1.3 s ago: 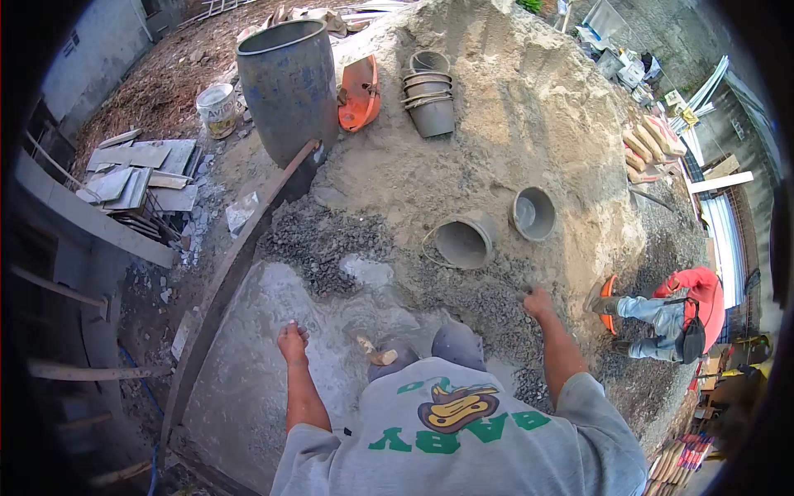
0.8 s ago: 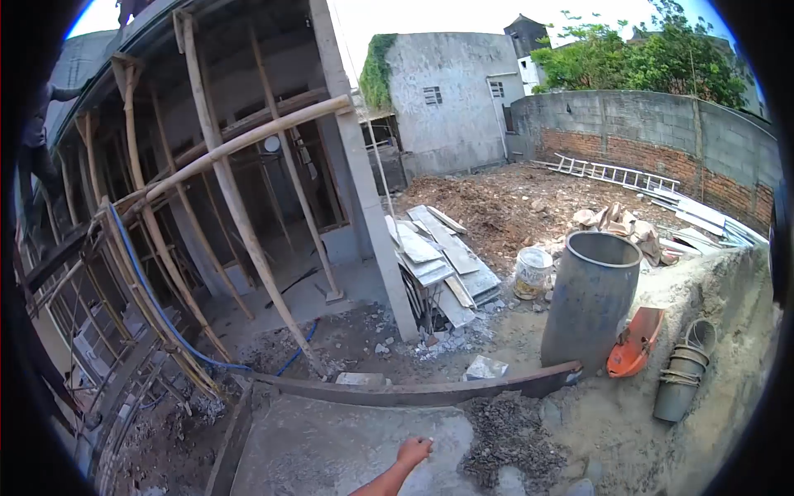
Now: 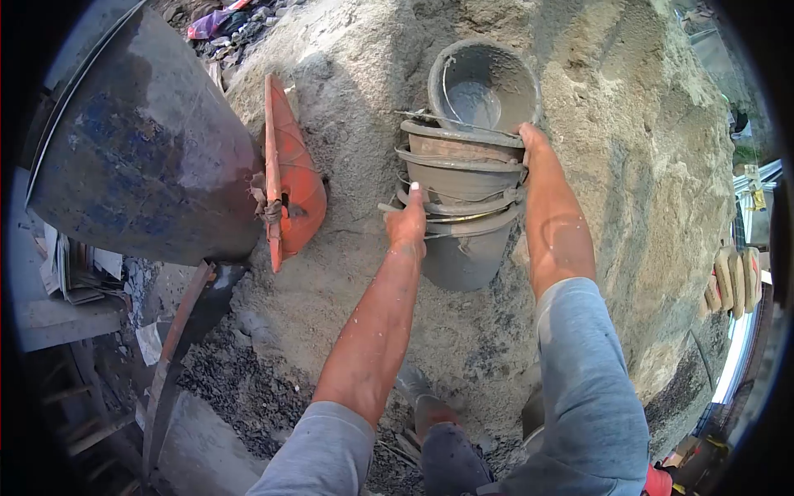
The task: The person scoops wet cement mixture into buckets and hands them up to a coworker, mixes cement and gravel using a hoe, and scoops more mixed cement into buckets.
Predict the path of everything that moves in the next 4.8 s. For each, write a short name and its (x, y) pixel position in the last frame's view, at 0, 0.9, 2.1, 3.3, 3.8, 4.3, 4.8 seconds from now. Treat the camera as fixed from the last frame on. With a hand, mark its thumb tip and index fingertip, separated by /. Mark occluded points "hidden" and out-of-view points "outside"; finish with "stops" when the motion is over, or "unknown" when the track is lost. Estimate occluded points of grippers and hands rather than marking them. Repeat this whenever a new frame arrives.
stack of grey buckets: (462, 198) (249, 447) (260, 483) stops
grey bucket with wire handle: (418, 494) (418, 494) (418, 494) (441, 470) outside outside outside
grey bucket with wire handle: (535, 477) (535, 477) (535, 477) (562, 437) outside outside outside
left hand: (411, 190)/(403, 211) outside outside outside outside outside unknown
right hand: (513, 126)/(517, 137) (228, 495)/(223, 476) outside (589, 447)/(595, 434) outside outside outside

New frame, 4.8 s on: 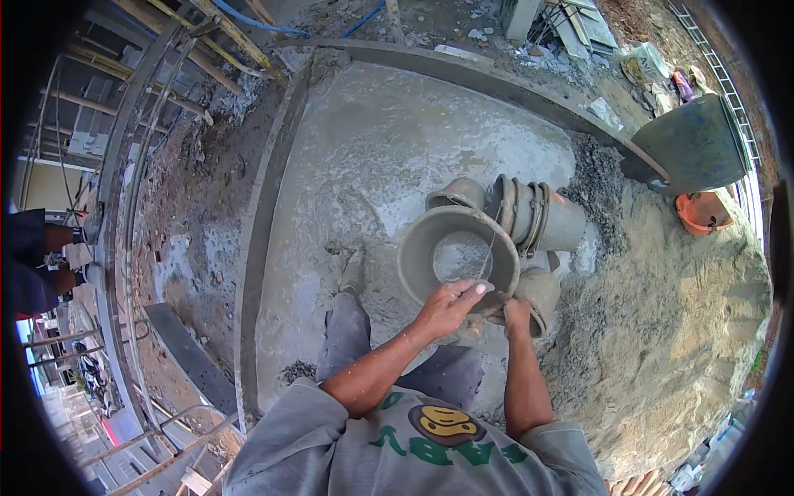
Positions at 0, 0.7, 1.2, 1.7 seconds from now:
grey bucket with wire handle: (458, 259) (370, 123) (365, 124) (329, 167)
left hand: (484, 288)/(487, 290) (353, 126)/(359, 141) (349, 173)/(348, 183) (326, 156)/(331, 165)
right hand: (499, 293)/(498, 295) (417, 161)/(427, 161) (390, 145)/(393, 128) (389, 189)/(390, 189)

